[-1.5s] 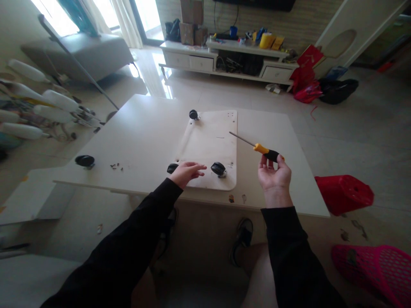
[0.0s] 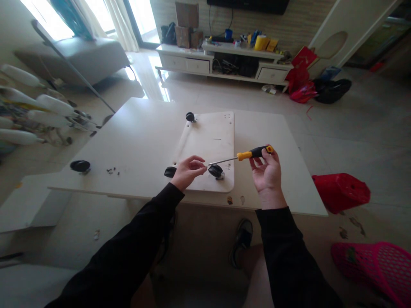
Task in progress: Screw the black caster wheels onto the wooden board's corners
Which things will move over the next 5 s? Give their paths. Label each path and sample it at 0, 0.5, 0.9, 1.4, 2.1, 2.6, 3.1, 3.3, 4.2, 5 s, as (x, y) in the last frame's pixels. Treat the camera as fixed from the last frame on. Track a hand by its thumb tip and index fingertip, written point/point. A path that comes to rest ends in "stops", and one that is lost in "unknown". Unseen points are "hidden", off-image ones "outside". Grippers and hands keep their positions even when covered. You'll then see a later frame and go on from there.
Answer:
yellow and black screwdriver: (244, 156) (242, 156) (242, 156) (242, 157) (243, 154) (244, 153) (245, 153) (251, 152) (239, 149) (234, 150)
small metal screw: (207, 166) (206, 167) (206, 167) (207, 167) (208, 167) (209, 167) (208, 167) (213, 164) (221, 175) (218, 176)
left hand: (210, 169)/(204, 163) (209, 170)/(204, 164) (209, 170)/(205, 167) (210, 170)/(206, 166) (211, 170)/(207, 165) (211, 171)/(207, 166) (212, 171)/(207, 164) (213, 178)/(211, 161) (210, 179)/(214, 169) (210, 178)/(214, 169)
right hand: (262, 149)/(268, 147) (260, 149)/(266, 146) (260, 148)/(265, 146) (262, 146)/(265, 149) (264, 145)/(268, 145) (259, 148)/(270, 142) (260, 147)/(270, 142) (269, 146)/(282, 141) (240, 146)/(256, 129) (233, 150)/(251, 131)

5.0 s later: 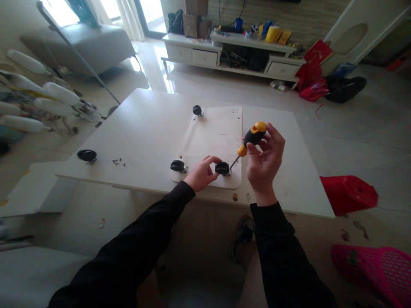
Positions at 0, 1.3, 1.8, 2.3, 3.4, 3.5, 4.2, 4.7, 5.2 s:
yellow and black screwdriver: (247, 145) (235, 145) (235, 145) (237, 144) (233, 145) stops
right hand: (246, 145)/(266, 125) (232, 148)/(240, 124) (236, 146)/(239, 126) (237, 145)/(241, 126) (229, 146)/(234, 126) (232, 144)/(238, 124) (227, 147)/(228, 126) (234, 142)/(230, 123) (234, 140)/(234, 125)

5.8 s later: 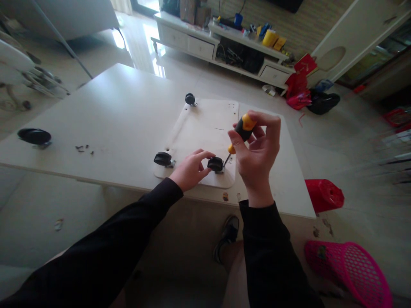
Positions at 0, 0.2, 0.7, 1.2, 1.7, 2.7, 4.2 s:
right hand: (233, 133)/(245, 114) (243, 133)/(244, 115) (238, 133)/(236, 114) (231, 134)/(236, 114) (232, 131)/(243, 114) (234, 135)/(240, 117) (243, 136)/(244, 120)

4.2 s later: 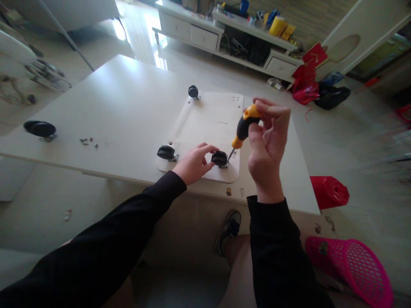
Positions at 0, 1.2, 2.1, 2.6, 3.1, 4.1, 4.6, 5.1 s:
right hand: (251, 127)/(253, 110) (242, 127)/(257, 108) (241, 126)/(249, 110) (238, 127)/(250, 111) (240, 127)/(251, 110) (232, 128)/(240, 111) (238, 129)/(248, 112) (245, 128)/(253, 109)

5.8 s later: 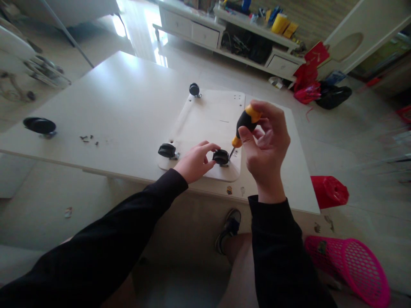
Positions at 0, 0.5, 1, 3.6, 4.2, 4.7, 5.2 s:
yellow and black screwdriver: (242, 132) (243, 130) (278, 128) hidden (269, 140) stops
small metal screw: hidden hidden hidden hidden hidden (91, 144) (131, 125)
left hand: (213, 162)/(220, 152) (213, 161)/(220, 152) (212, 160)/(219, 150) (101, 146)/(98, 147) (101, 146)/(99, 144) (99, 145)/(100, 147) (133, 126)/(132, 131)
right hand: (239, 129)/(248, 106) (244, 129)/(252, 104) (284, 126)/(323, 110) unknown

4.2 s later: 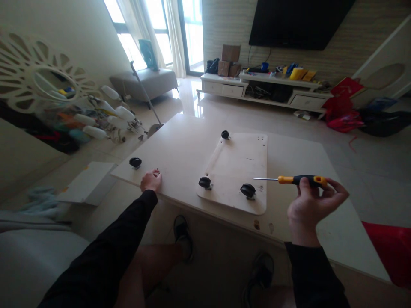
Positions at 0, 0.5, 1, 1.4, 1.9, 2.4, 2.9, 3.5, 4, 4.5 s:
yellow and black screwdriver: (290, 180) (290, 179) (290, 179) (281, 178) (270, 176) (267, 177) stops
small metal screw: hidden (156, 173) (184, 164) (227, 185) (232, 185) stops
left hand: (161, 175)/(159, 173) (160, 174)/(160, 176) (185, 164)/(184, 167) (226, 184)/(224, 187) (231, 184)/(228, 186) stops
right hand: (302, 180)/(327, 181) (302, 178)/(326, 180) (303, 179)/(327, 180) (299, 177)/(316, 181) (286, 173)/(302, 173) (283, 173)/(298, 173) (282, 172)/(297, 173) (286, 171)/(296, 176) stops

